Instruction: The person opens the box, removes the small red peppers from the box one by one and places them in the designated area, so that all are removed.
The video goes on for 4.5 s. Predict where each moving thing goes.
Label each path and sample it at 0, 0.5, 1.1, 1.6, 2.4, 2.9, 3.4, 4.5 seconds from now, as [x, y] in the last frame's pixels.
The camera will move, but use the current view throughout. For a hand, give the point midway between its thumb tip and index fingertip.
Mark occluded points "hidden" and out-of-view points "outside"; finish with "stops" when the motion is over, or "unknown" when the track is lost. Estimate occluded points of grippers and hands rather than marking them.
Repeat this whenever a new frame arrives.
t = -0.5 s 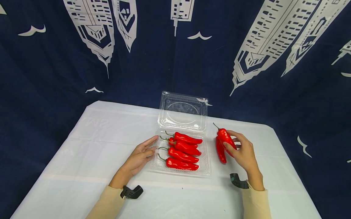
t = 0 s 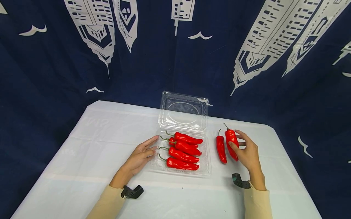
red pepper: [232, 143] [232, 147] [231, 149] stops
right hand: [237, 137] [237, 140] [237, 141] [235, 142] [234, 143] [238, 141] [236, 137] [215, 137]

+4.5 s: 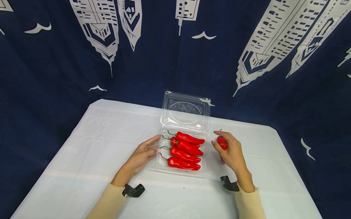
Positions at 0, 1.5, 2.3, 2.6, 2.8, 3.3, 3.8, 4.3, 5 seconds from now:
right hand: [218, 137] [195, 146] [190, 148] [190, 149] [190, 149] [189, 150] [188, 150] [189, 149] [192, 146]

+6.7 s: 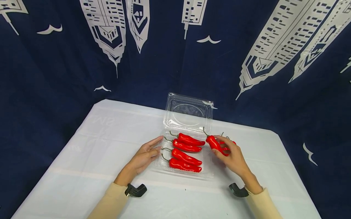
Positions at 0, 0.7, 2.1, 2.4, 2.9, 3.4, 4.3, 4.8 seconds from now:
red pepper: [215, 145] [227, 144] [246, 147] [245, 148] [245, 150] [244, 150] [242, 152] [243, 154]
right hand: [218, 144] [230, 140] [249, 143] [249, 145] [247, 146] [247, 147] [247, 148] [249, 146]

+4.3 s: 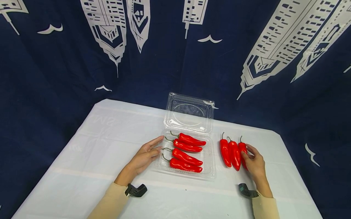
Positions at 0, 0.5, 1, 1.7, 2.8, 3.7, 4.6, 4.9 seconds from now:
right hand: [249, 148] [250, 146] [245, 143] [231, 143] [201, 153] [186, 161] [183, 164] [183, 164]

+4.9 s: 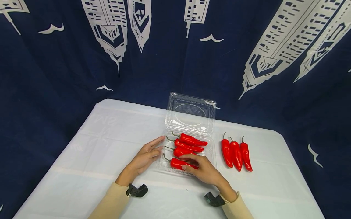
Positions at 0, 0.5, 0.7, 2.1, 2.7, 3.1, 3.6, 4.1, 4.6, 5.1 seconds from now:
red pepper: [183, 165] [184, 163] [185, 163] [198, 155] [213, 148] [220, 146] [233, 144] [243, 144] [253, 145] [258, 147]
right hand: [184, 164] [185, 164] [185, 164] [199, 154] [215, 147] [222, 144] [237, 142] [247, 142] [255, 142] [262, 144]

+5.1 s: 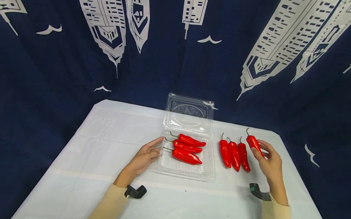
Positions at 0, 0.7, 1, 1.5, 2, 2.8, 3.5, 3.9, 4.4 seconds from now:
red pepper: [256, 147] [257, 150] [256, 153] [255, 156] [253, 158] stops
right hand: [259, 144] [264, 146] [262, 148] [259, 150] [258, 151] [258, 151] [260, 150] [262, 148] [255, 144]

